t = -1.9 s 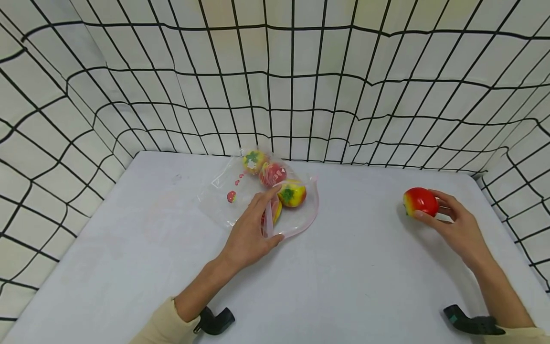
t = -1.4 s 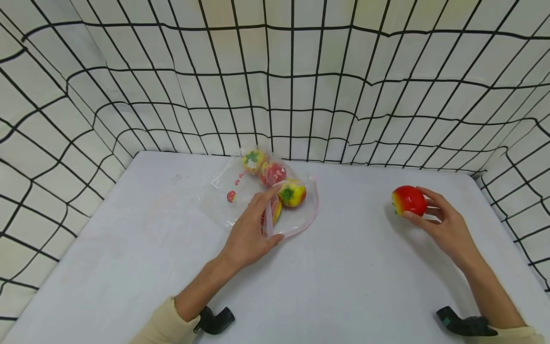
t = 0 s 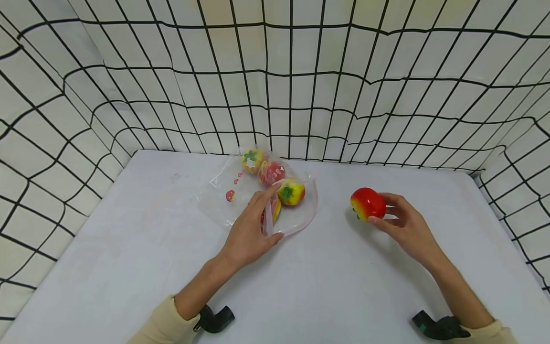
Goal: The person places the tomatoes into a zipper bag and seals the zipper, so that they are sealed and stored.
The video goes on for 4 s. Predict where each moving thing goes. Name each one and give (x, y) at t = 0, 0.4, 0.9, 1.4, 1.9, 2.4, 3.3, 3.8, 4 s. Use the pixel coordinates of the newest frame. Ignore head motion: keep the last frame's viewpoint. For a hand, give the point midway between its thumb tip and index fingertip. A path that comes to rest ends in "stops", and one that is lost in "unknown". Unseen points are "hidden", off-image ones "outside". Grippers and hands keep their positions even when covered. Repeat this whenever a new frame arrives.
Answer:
red and yellow tomato: (368, 204) (355, 206) (340, 210) (330, 213) (319, 215) (312, 219) (299, 220) (293, 219) (291, 219)
right hand: (362, 207) (351, 209) (337, 214) (327, 217) (315, 218) (308, 221) (297, 221) (289, 219) (288, 220)

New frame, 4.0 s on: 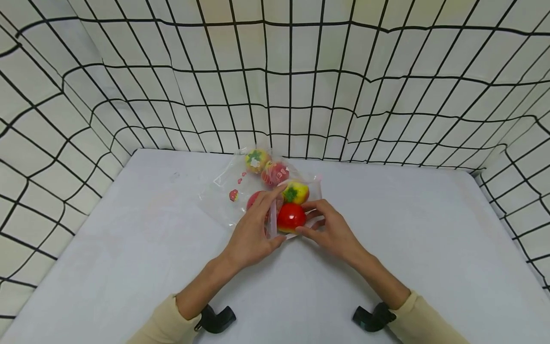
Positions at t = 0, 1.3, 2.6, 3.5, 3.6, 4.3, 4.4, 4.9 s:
red and yellow tomato: (290, 218) (285, 214) (283, 215) (283, 215) (283, 215) (278, 211) (278, 209) (281, 200)
clear zipper bag with pink seal: (260, 195) (260, 195) (260, 196) (260, 195) (260, 195) (264, 190) (265, 190) (274, 185)
left hand: (277, 213) (278, 215) (275, 233) (267, 229) (265, 231) (255, 225) (255, 222) (250, 212)
right hand: (288, 219) (284, 217) (312, 190) (313, 190) (313, 190) (317, 191) (319, 191) (330, 191)

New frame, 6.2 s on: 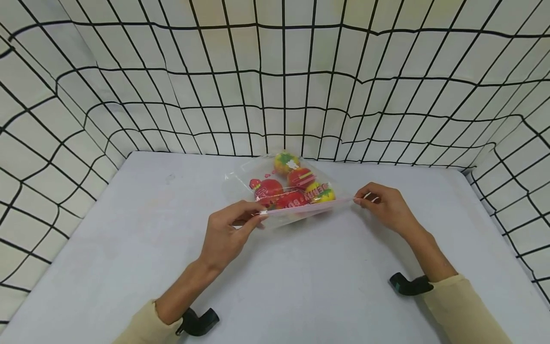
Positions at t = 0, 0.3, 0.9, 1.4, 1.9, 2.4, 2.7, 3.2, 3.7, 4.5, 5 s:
left hand: (255, 215) (256, 216) (258, 217) (263, 220) stops
right hand: (345, 200) (342, 199) (299, 210) (279, 217) (270, 219) (268, 220) (269, 221) (270, 222) (274, 221) (279, 219) (282, 218)

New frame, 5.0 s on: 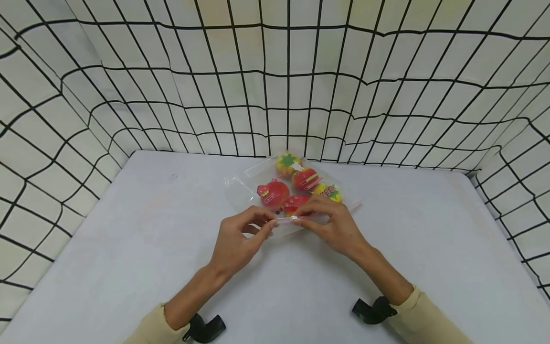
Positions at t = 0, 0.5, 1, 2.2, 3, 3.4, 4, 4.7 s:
right hand: (285, 219) (286, 222) (287, 222) (296, 219) (301, 216) (305, 216) (309, 216) (317, 212)

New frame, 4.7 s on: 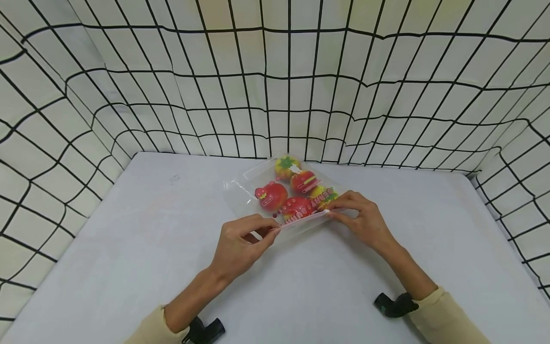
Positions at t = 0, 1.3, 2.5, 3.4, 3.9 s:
right hand: (318, 213) (327, 206) (334, 201) (339, 197) (342, 194)

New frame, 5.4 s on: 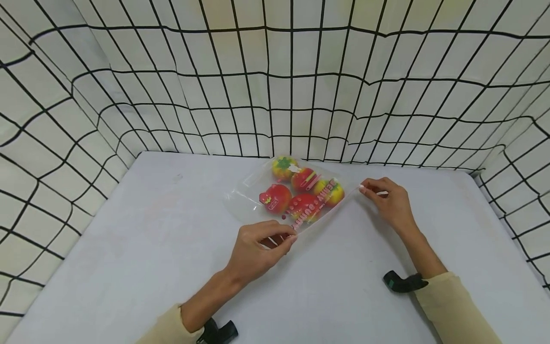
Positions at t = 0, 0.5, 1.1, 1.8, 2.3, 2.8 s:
red and yellow tomato: (305, 208) (309, 211) (310, 211) (313, 207) (318, 202) (319, 199)
clear zipper bag with pink seal: (294, 196) (296, 199) (298, 202) (301, 206) (305, 207) (307, 206)
left hand: (286, 237) (296, 238) (304, 245) (288, 218) (289, 210) (288, 210)
right hand: (350, 187) (343, 191) (327, 213) (333, 209) (337, 202) (338, 198)

